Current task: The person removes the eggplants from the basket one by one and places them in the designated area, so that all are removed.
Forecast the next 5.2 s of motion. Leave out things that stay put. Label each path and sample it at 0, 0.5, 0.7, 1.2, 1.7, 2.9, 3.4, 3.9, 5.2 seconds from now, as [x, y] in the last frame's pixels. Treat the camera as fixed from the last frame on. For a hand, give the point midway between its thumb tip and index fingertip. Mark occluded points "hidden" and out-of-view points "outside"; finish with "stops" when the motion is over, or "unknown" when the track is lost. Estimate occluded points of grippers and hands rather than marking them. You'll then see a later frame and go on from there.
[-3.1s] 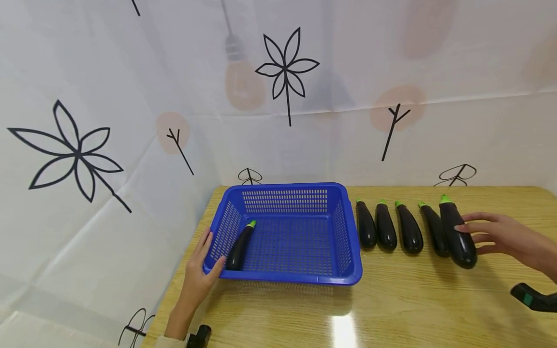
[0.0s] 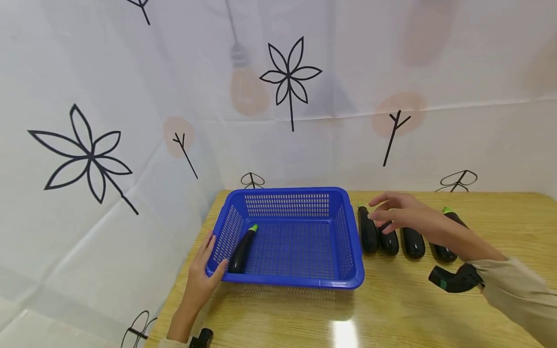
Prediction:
dark eggplant with green stem: [242, 250] [242, 250] [242, 250] [242, 250] [242, 250] [242, 250] [238, 249] [238, 247] [278, 239]
right hand: [381, 211] [351, 218] [338, 221] [311, 230] [294, 236] [255, 245] [245, 249] [244, 246] [284, 234]

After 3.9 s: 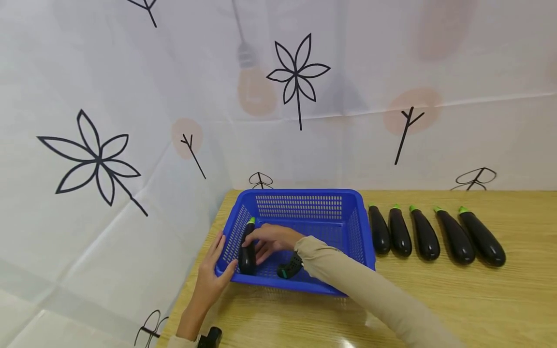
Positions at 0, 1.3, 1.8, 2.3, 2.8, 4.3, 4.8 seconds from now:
dark eggplant with green stem: [247, 248] [287, 242] [304, 242] [319, 242] [337, 242] [390, 243] [410, 245]
right hand: [253, 247] [293, 236] [310, 234] [326, 234] [345, 231] [400, 228] [421, 230]

